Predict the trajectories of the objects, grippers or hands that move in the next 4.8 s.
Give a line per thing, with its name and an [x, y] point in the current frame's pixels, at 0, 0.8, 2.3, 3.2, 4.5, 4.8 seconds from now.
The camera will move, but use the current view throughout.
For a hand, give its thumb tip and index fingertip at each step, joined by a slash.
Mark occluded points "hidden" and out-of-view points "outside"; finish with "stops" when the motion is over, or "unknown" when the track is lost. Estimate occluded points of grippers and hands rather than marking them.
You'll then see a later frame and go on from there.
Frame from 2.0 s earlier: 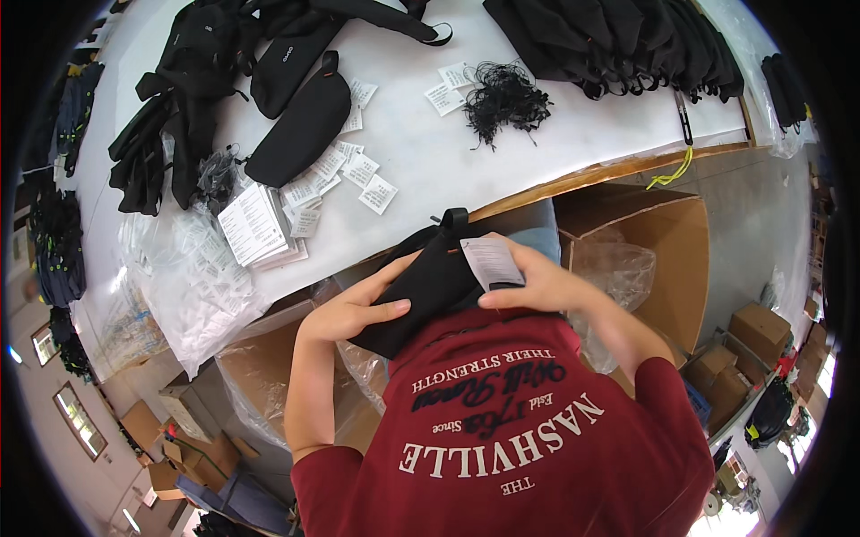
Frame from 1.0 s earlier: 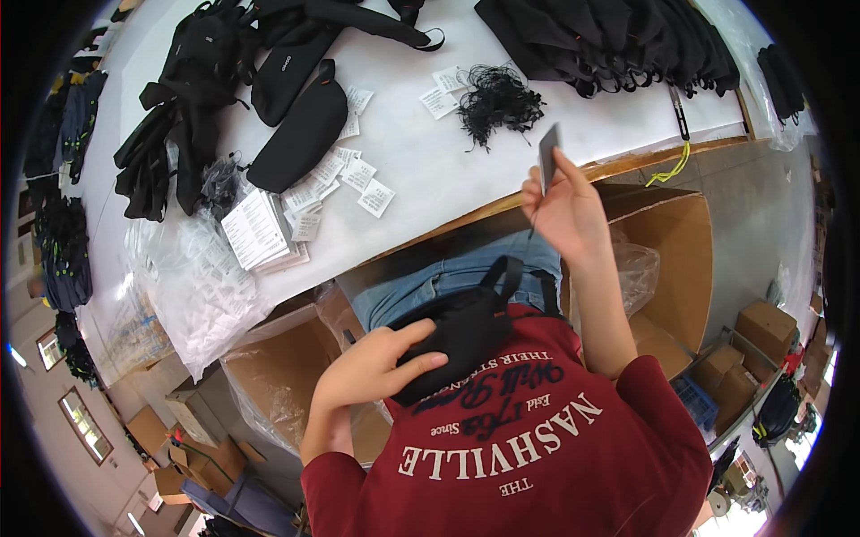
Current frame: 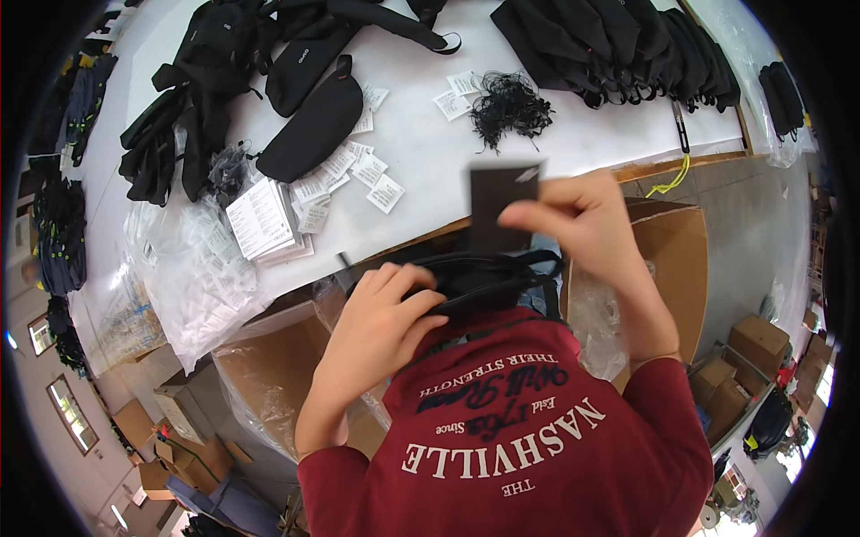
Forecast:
black zippered pouch: [470, 279] [439, 281] [413, 198] [413, 211] [394, 223] [394, 224]
left hand: [439, 323]/[437, 302] [395, 200]/[371, 189] [394, 213]/[403, 191] [392, 222]/[394, 195] [388, 226]/[386, 200] [369, 223]/[380, 202]
right hand: [512, 215]/[531, 225] [493, 317]/[518, 300] [479, 252]/[476, 242] [497, 245]/[499, 238] [457, 243]/[452, 240] [480, 231]/[469, 236]

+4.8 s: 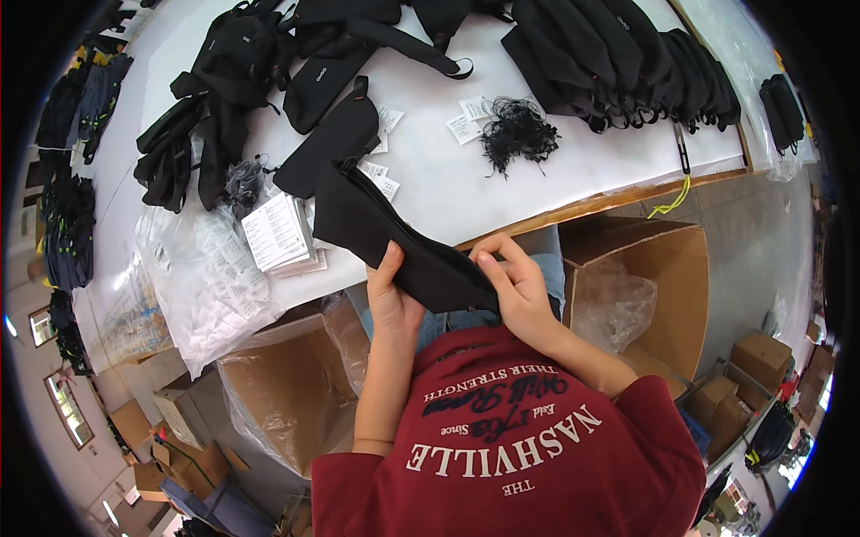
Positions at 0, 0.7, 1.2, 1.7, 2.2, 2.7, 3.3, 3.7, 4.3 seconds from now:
black zippered pouch: [403, 244] [454, 259] [427, 245] [404, 239] [401, 234] [400, 235] [455, 276] [445, 269] [481, 270]
left hand: [380, 243]/[389, 223] [445, 256]/[445, 228] [416, 236]/[425, 214] [382, 222]/[400, 223] [386, 219]/[401, 226] [378, 218]/[397, 213] [404, 268]/[368, 215] [389, 265]/[374, 239] [413, 284]/[412, 256]
right hand: [485, 252]/[474, 257] [480, 198]/[484, 187] [472, 276]/[471, 267] [471, 325]/[468, 317] [462, 317]/[461, 308] [466, 313]/[464, 296] [501, 284]/[480, 231] [508, 265]/[497, 227] [537, 267]/[511, 245]

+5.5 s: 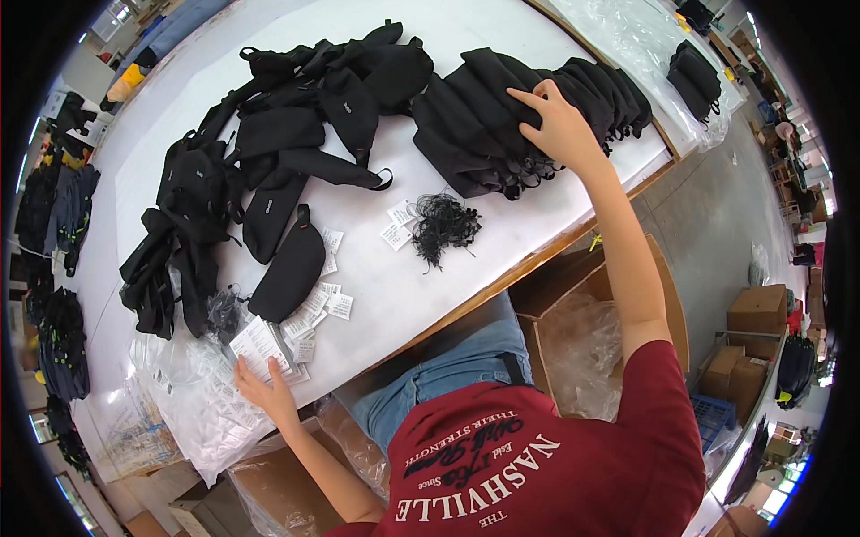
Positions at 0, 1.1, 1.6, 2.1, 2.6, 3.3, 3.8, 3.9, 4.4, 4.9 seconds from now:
black zippered pouch: [289, 271] [289, 271] [289, 271] [289, 271] [289, 271] [276, 279] [348, 298] [346, 308] [341, 315] [346, 318]
black and white hang tag: [259, 349] [259, 349] [352, 346] [379, 356] [397, 384] [400, 330] [430, 290] [412, 305] [399, 337] [406, 331]
black tag string: hidden hidden hidden [400, 320] [402, 345] [406, 310] [396, 332] [395, 336] [386, 356] [411, 333]
left hand: [274, 358]/[238, 357] [266, 360]/[244, 355] [362, 343]/[348, 332] [394, 348]/[382, 330] [392, 365]/[399, 355] [319, 229]/[299, 223] [395, 323]/[392, 310] [390, 351]/[380, 342] [377, 363]/[372, 359] [385, 369]/[383, 364]
right hand: [528, 124]/[516, 94] [459, 166]/[465, 159] [428, 256]/[413, 227] [409, 334]/[394, 301] [417, 350]/[412, 346] [417, 329]/[422, 332] [427, 310]/[427, 308] [412, 329]/[411, 326] [403, 355]/[397, 349] [426, 332]/[428, 320]

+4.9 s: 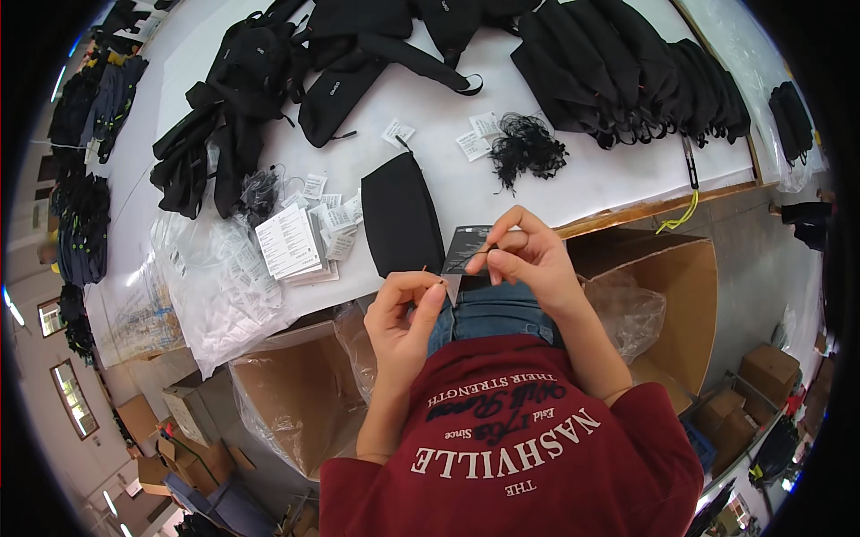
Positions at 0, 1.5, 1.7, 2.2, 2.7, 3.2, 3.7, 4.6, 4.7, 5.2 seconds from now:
black zippered pouch: [402, 217] [424, 234] [430, 230] [452, 258] [447, 272] [434, 241] [439, 232] [441, 229] [442, 228] [437, 234]
black and white hang tag: [468, 250] [515, 292] [515, 292] hidden hidden hidden [523, 250] [611, 243] [626, 200] [573, 147]
black tag string: [473, 254] hidden hidden hidden hidden hidden hidden [552, 231] [562, 212] [547, 199]
left hand: [432, 287]/[431, 281] [502, 330]/[499, 327] [467, 288]/[475, 275] [440, 286]/[442, 276] [445, 301]/[456, 287] [436, 281]/[441, 265] [440, 260]/[448, 245] [459, 255]/[459, 216] [462, 259]/[462, 224] [434, 275]/[435, 245]
right hand: [490, 256]/[495, 244] [458, 218]/[461, 227] [454, 233]/[461, 236] [485, 257]/[492, 250] [480, 281]/[488, 276] [444, 212]/[451, 203] [511, 262]/[518, 224] [601, 254]/[603, 247] [631, 198]/[627, 195] [580, 138]/[572, 138]

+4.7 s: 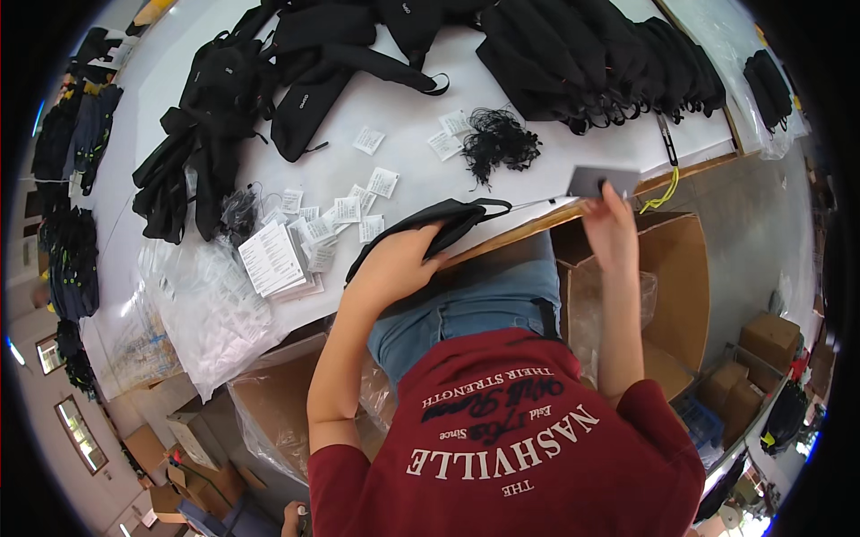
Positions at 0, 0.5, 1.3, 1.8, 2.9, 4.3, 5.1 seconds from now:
black zippered pouch: [421, 231] [416, 236] [400, 232] [404, 239] [408, 232] [400, 219] [404, 224]
black and white hang tag: [603, 184] [545, 137] hidden hidden hidden hidden hidden
black tag string: [540, 203] [524, 192] hidden hidden hidden hidden hidden
left hand: [444, 259]/[442, 225] [417, 278]/[416, 249] [403, 254]/[406, 240] [333, 203]/[336, 184] [432, 255]/[427, 241] [454, 229]/[458, 215] [452, 232]/[464, 215]
right hand: [608, 182]/[604, 179] [551, 127]/[543, 127] [429, 256]/[444, 227] [441, 257]/[463, 241] [446, 192]/[453, 198] [477, 211]/[476, 202] [493, 212]/[495, 215]

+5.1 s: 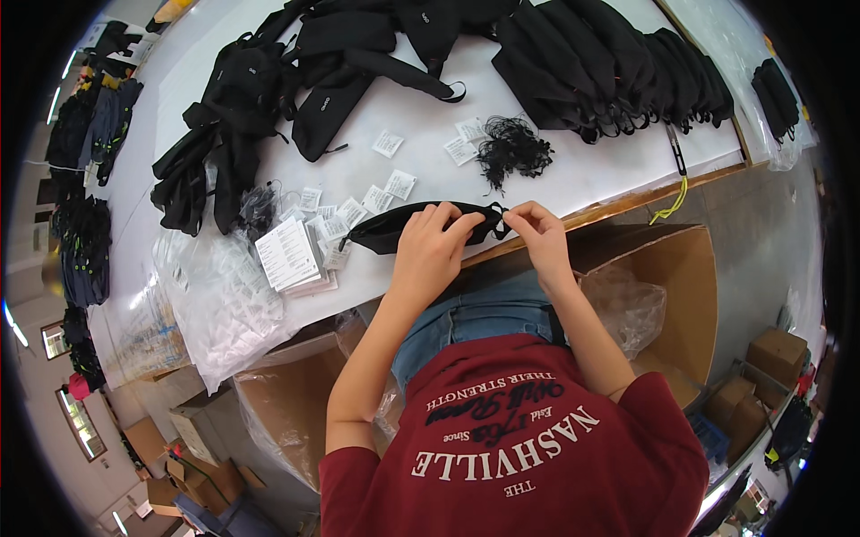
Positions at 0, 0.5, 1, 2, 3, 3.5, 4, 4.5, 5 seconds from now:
black zippered pouch: [419, 226] [421, 226] [421, 225] [412, 256] [433, 254] [399, 240] [394, 237] [443, 232] [459, 266]
left hand: [466, 235]/[478, 218] [464, 237]/[480, 218] [467, 234]/[483, 214] [408, 263]/[406, 241] [425, 256]/[448, 240] [380, 221]/[406, 229] [368, 223]/[392, 225] [373, 247]/[360, 219] [397, 274]/[395, 256]
right hand: [506, 216]/[507, 219] [511, 212]/[512, 219] [494, 216]/[498, 191] [491, 271]/[466, 236] [470, 248]/[476, 239] [458, 316]/[462, 305] [459, 319]/[461, 307] [483, 265]/[464, 215] [519, 262]/[501, 231]

